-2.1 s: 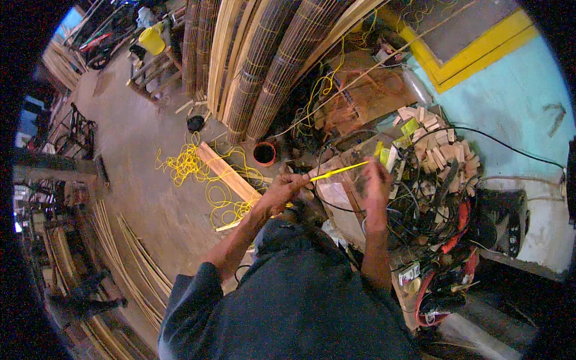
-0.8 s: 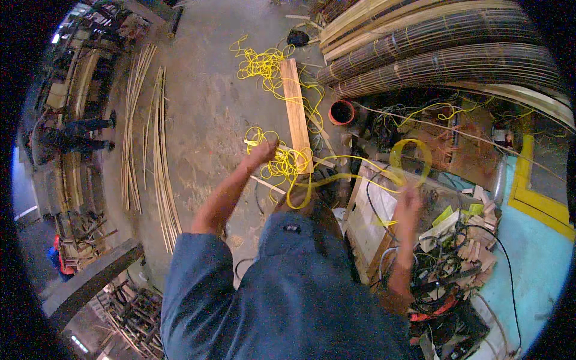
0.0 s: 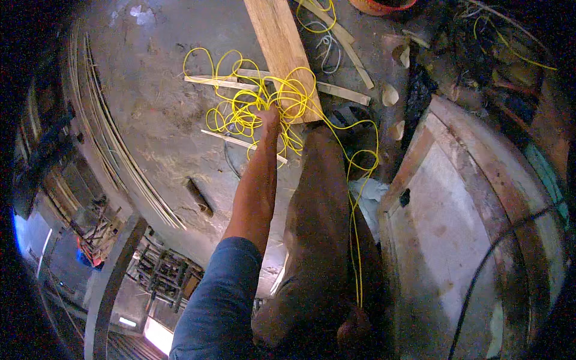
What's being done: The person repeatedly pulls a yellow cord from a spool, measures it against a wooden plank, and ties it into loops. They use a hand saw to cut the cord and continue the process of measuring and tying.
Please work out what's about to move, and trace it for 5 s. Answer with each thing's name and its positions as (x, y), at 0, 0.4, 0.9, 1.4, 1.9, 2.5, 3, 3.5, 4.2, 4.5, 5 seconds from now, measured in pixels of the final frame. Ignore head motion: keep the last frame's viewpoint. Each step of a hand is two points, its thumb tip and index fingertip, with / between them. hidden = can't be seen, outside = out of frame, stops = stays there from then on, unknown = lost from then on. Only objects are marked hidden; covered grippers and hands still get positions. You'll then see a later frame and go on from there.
tangled yellow cord bundle: (256, 108) (237, 108) (94, 38) outside stops
long yellow cord: (513, 49) (513, 49) (513, 49) (513, 49) (513, 49) hidden (489, 16) (476, 26) (471, 7) (484, 25) (502, 63)
left hand: (278, 116)/(273, 108) (242, 117)/(235, 112) unknown
right hand: (354, 314)/(354, 304) (349, 308)/(350, 299) (372, 312)/(387, 283) (366, 161)/(383, 142) outside unknown

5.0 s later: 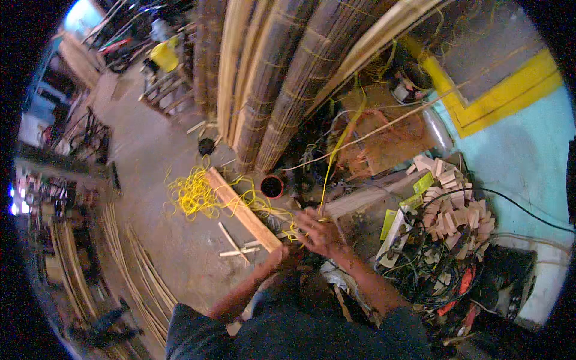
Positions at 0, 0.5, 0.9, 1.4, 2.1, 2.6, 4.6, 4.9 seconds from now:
long yellow cord: (329, 166) (302, 231) (283, 272) (236, 300) (231, 349) (229, 266) (217, 284) (235, 288)
left hand: (296, 257)/(295, 253) (245, 236)/(262, 237) (174, 219)/(177, 222) (121, 247)/(124, 247) (111, 313)/(113, 311) (203, 271)/(213, 262) (157, 281)/(164, 278) (217, 260)/(235, 252)
right hand: (304, 233)/(302, 221) (264, 247)/(270, 243) (325, 276)/(332, 275) (409, 293)/(407, 284) (395, 300)/(398, 296) (210, 274)/(218, 269) (320, 257)/(323, 244) (234, 261)/(241, 258)

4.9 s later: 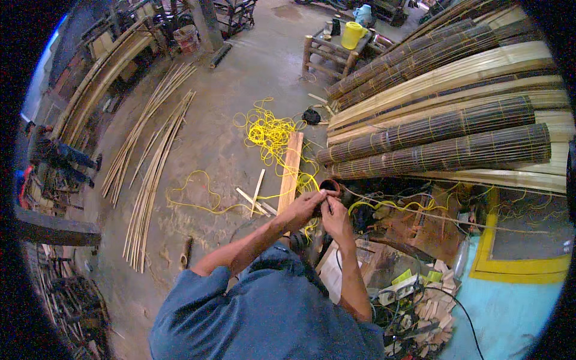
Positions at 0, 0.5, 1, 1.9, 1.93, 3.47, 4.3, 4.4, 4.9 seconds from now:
long yellow cord: (315, 216) (230, 262) (323, 204) (328, 241) (329, 225) (355, 187) (312, 182) (287, 175) (301, 191)
left hand: (322, 187)/(332, 196) (113, 134)/(120, 138) (317, 202)/(321, 217) (196, 148)/(196, 153) (224, 159)/(228, 164) (348, 183)/(347, 195) (221, 92)/(221, 98) (186, 94)/(189, 100) (286, 188)/(286, 194)
right hand: (324, 201)/(324, 204) (439, 307)/(439, 306) (335, 208)/(334, 210) (404, 253)/(408, 247) (389, 238)/(391, 235) (340, 202)/(347, 198) (366, 231)/(365, 225) (390, 241)/(388, 239) (312, 196)/(315, 199)

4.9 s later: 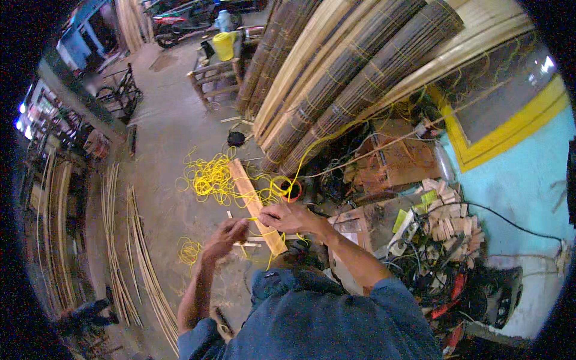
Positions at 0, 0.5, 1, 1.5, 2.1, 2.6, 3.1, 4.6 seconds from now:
long yellow cord: (255, 219) (243, 214) (248, 223) (269, 230) (250, 223) (269, 210) (276, 231) (238, 209)
left hand: (241, 225)/(247, 228) (121, 225)/(122, 225) (113, 238)/(111, 238) (203, 217)/(198, 206) (123, 225)/(116, 221) (246, 212)/(248, 218) (176, 210)/(172, 202) (115, 213)/(110, 210)
right hand: (263, 218)/(270, 217) (358, 204)/(355, 204) (394, 194)/(394, 200) (294, 217)/(297, 218) (365, 198)/(365, 204) (288, 210)/(292, 212) (314, 206)/(316, 208) (351, 198)/(350, 203)

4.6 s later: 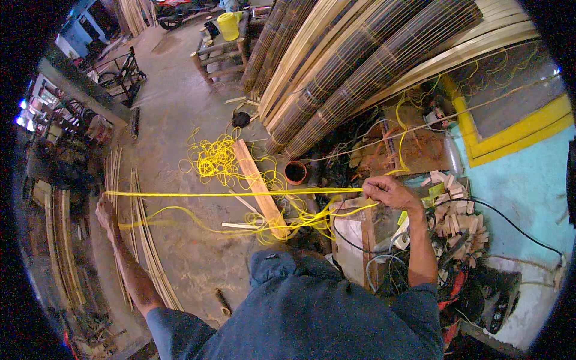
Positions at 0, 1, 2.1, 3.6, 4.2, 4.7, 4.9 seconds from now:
long yellow cord: (243, 193) (297, 213) (289, 217) (276, 184) (303, 225) (281, 186) (278, 189)
left hand: (117, 195)/(113, 192) (75, 155)/(81, 159) (274, 200)/(268, 192) (120, 195)/(121, 205) (289, 222)/(280, 187) (205, 180)/(209, 192) (170, 188)/(175, 197)
right hand: (361, 190)/(360, 194) (335, 216)/(337, 208) (284, 193)/(285, 196) (327, 186)/(324, 194) (277, 208)/(279, 202) (352, 187)/(354, 193) (370, 187)/(371, 193)

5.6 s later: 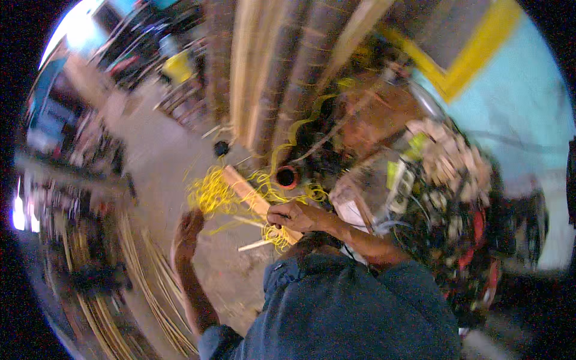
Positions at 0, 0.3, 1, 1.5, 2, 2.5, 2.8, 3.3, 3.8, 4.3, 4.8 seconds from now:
long yellow cord: (284, 202) (331, 196) (329, 209) (320, 208) (284, 193) (317, 199) (325, 202) (334, 188) (305, 199) (304, 201) (315, 202)
black-handled machete: hidden (463, 192) (453, 196) (374, 140) (292, 154) (336, 130) (348, 133) (366, 135) (355, 183) (353, 182) (340, 172)
left hand: (198, 211)/(202, 218) (202, 202)/(204, 194) (318, 196)/(319, 191) (317, 192)/(318, 187) (247, 169)/(247, 166) (318, 182)/(320, 176) (331, 183)/(334, 173) (332, 187)/(330, 189) (308, 165)/(309, 164) (307, 169)/(308, 165) (318, 181)/(317, 178)
right hand: (270, 221)/(274, 221) (303, 211)/(306, 210) (434, 223)/(447, 227) (352, 195)/(358, 186) (310, 201)/(313, 192) (331, 186)/(335, 177) (337, 189)/(343, 178) (351, 185)/(357, 179) (382, 221)/(392, 212) (375, 218)/(388, 208) (362, 206)/(376, 195)

